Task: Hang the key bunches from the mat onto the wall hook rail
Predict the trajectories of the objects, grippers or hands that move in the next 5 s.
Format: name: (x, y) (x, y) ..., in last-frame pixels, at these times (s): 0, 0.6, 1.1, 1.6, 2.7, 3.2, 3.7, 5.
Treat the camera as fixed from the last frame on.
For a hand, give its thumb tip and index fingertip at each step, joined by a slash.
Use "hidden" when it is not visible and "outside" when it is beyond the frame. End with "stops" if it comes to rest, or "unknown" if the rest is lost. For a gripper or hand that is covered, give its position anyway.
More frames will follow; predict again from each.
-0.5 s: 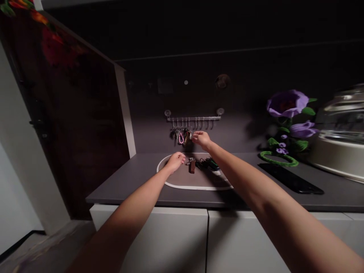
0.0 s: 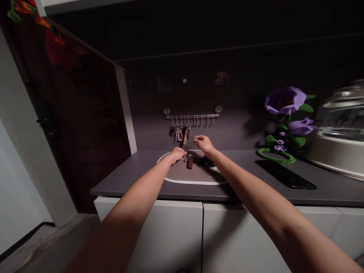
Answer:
small silver key bunch: (187, 158) (188, 159) (188, 158) (189, 153) (192, 148) (193, 148) (197, 148) (194, 129)
left hand: (187, 154)/(186, 156) (191, 155)/(191, 157) (190, 155)/(190, 155) (190, 153)/(189, 151) (194, 145)/(191, 143) (193, 146)/(192, 143) (196, 149)/(195, 146) (190, 147)/(191, 148)
right hand: (194, 141)/(194, 139) (203, 150)/(201, 150) (202, 152)/(199, 152) (201, 152)/(198, 152) (195, 147)/(192, 147) (197, 144)/(196, 145) (198, 142)/(199, 144) (196, 120)/(196, 124)

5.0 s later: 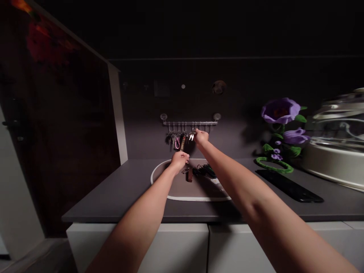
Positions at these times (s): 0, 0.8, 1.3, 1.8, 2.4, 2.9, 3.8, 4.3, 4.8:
key bunch with dark-headed keys: (195, 173) (195, 173) (195, 173) (195, 173) (195, 173) (195, 173) (188, 160) (189, 156) (193, 159)
left hand: (189, 156)/(189, 157) (189, 156)/(189, 158) (188, 157)/(188, 158) (188, 159)/(188, 159) (189, 164)/(192, 164) (188, 165)/(189, 167) (184, 153)/(185, 155) (184, 148)/(185, 150) (189, 148)/(190, 150)

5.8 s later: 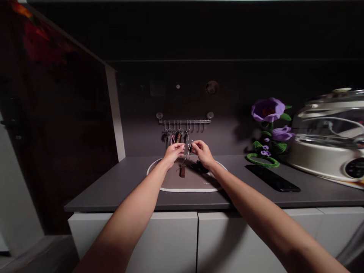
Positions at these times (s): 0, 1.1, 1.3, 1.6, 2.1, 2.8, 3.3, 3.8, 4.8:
key bunch with dark-headed keys: (189, 148) (190, 136) stops
key bunch with brown leather fob: (183, 171) (183, 171) (183, 171) (183, 171) (183, 171) (183, 171) (180, 171) (182, 166) (183, 159)
left hand: (185, 146)/(185, 145) (182, 151)/(184, 152) (182, 151)/(183, 152) (183, 153)/(183, 153) (186, 157)/(185, 158) (188, 167)/(183, 171) (186, 165)/(182, 167) (184, 154)/(185, 157) (179, 146)/(181, 148)
right hand: (192, 143)/(193, 145) (192, 129)/(193, 129) (192, 131)/(193, 131) (192, 132)/(192, 132) (192, 135)/(191, 134) (195, 149)/(194, 146) (194, 155)/(193, 153) (193, 155)/(193, 153) (188, 153)/(188, 154)

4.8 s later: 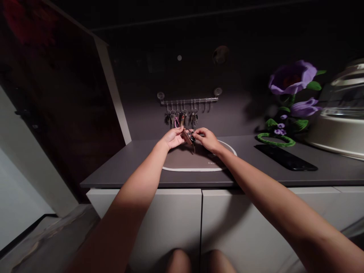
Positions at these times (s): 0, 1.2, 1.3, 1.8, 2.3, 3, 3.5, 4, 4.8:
key bunch with brown leather fob: (188, 140) (198, 141) (199, 140) (202, 122) (199, 121) stops
left hand: (183, 127)/(186, 129) (198, 134)/(196, 135) (197, 133)/(195, 135) (194, 136)/(195, 138) (195, 137)/(196, 140) (195, 138)/(196, 140) (195, 140)/(196, 141) (202, 142)/(199, 145) (212, 145)/(206, 148)
right hand: (193, 134)/(193, 135) (203, 124)/(202, 128) (204, 123)/(204, 126) (206, 106)/(206, 108) (204, 106)/(203, 106) (203, 110)/(202, 111) (204, 115)/(204, 114) (213, 129)/(213, 127) (216, 139)/(214, 137)

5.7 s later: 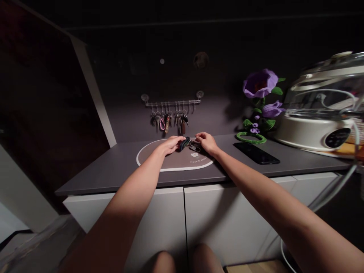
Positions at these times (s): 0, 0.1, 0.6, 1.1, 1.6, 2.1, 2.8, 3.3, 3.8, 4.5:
key bunch with green-black car fob: (184, 144) (184, 142) (182, 136) (181, 136) (186, 137) (190, 134) (189, 121) stops
left hand: (185, 139)/(185, 140) (185, 137)/(186, 138) (180, 130)/(184, 133) (178, 130)/(183, 133) (185, 133)/(187, 134) (187, 133)/(187, 135) (182, 133)/(184, 139) stops
right hand: (197, 138)/(195, 137) (196, 137)/(195, 136) (193, 136)/(192, 136) (193, 135)/(193, 136) (197, 128)/(197, 131) (195, 121)/(195, 125) (195, 108)/(194, 112) (193, 107)/(193, 109) (193, 109)/(192, 110) (192, 110)/(192, 113)

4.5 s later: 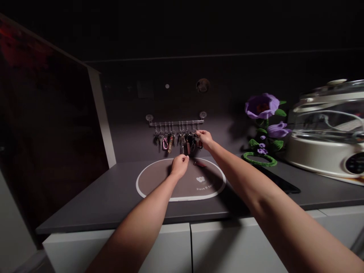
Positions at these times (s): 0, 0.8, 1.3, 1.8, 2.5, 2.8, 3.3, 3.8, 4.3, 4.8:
key bunch with red tag: (200, 164) (198, 164) (197, 165) (197, 168) (196, 163) (196, 159) (200, 142) (199, 131) (198, 134) (201, 139)
left hand: (188, 156)/(187, 163) (188, 161)/(189, 163) (189, 164)/(190, 165) (189, 166)/(191, 166) (188, 162)/(190, 163) (187, 161)/(189, 163) (187, 161)/(189, 163) (188, 162)/(190, 164) (187, 162)/(190, 164) (188, 156)/(184, 150)
right hand: (194, 130)/(195, 133) (198, 161)/(198, 160) (196, 163)/(193, 163) (195, 163)/(195, 165) (194, 156)/(197, 158) (196, 152)/(198, 153) (200, 137)/(202, 139) (200, 127)/(201, 129) (201, 133)/(201, 133) (200, 137)/(203, 132)

